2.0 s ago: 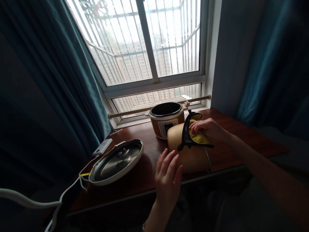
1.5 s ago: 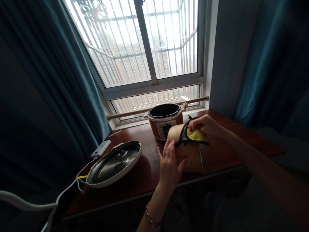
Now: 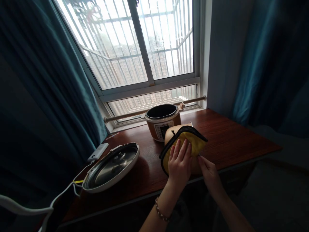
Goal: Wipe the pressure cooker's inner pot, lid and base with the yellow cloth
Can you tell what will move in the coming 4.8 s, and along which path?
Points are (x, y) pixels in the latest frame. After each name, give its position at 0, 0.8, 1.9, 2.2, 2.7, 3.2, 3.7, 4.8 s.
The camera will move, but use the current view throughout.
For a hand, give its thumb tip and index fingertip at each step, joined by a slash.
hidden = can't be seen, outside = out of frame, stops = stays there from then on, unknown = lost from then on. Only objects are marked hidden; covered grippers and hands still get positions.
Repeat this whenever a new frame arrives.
gold metal inner pot: (183, 150) (183, 144) (184, 142) (185, 141) (186, 137) (190, 141) (190, 140) (192, 137)
yellow cloth with dark trim: (184, 146) (171, 155) (183, 153) (177, 157) (179, 157) (176, 153) (177, 156) hidden
left hand: (189, 158)/(191, 144) (174, 165)/(168, 153) (184, 167)/(185, 155) (179, 165)/(177, 153) (178, 159)/(177, 149) (177, 155)/(174, 145) (177, 157)/(175, 149) unknown
right hand: (197, 158)/(197, 169) (193, 143)/(186, 146) (194, 140)/(191, 145) (198, 135)/(191, 138) (194, 154)/(191, 153) (196, 144)/(194, 148) (201, 136)/(196, 137) (198, 137)/(195, 139)

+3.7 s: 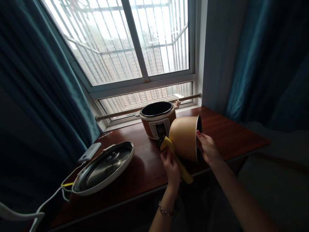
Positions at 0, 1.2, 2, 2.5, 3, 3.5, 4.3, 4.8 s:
gold metal inner pot: (186, 138) (187, 135) (188, 143) (175, 159) (175, 161) (174, 162) (174, 160) (171, 161)
yellow cloth with dark trim: (173, 154) hidden (163, 145) (157, 155) (163, 157) (168, 164) (151, 158) (153, 177)
right hand: (196, 133)/(192, 134) (193, 135)/(191, 137) (213, 145)/(209, 141) (200, 162)/(198, 157) (199, 168)/(196, 162) (196, 171)/(190, 167) (197, 170)/(193, 166) (186, 197)/(179, 206)

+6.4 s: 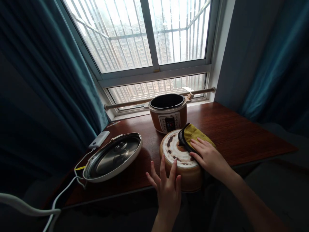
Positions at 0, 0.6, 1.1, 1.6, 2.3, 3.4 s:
yellow cloth with dark trim: (196, 140) (186, 142) (195, 137) (203, 137) (188, 164) (154, 146)
left hand: (175, 175)/(176, 161) (175, 174)/(176, 161) (179, 174)/(176, 161) (180, 174)/(176, 161) (166, 180)/(156, 164) (158, 147)/(158, 144)
right hand: (191, 153)/(189, 143) (177, 154)/(170, 146) (181, 130)/(179, 130) (208, 146)/(202, 143) (179, 181)/(171, 166) (201, 159)/(195, 150)

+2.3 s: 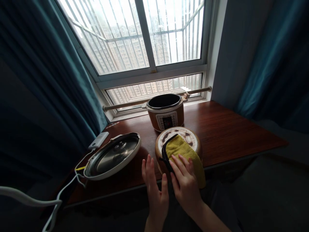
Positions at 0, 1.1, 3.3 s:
gold metal inner pot: (179, 153) (177, 152) (182, 134)
yellow cloth with dark trim: (183, 158) (152, 143) hidden
left hand: (163, 174)/(153, 159) (156, 144)/(156, 142) unknown
right hand: (175, 174)/(168, 161) (196, 154)/(190, 146) (197, 153)/(193, 153)

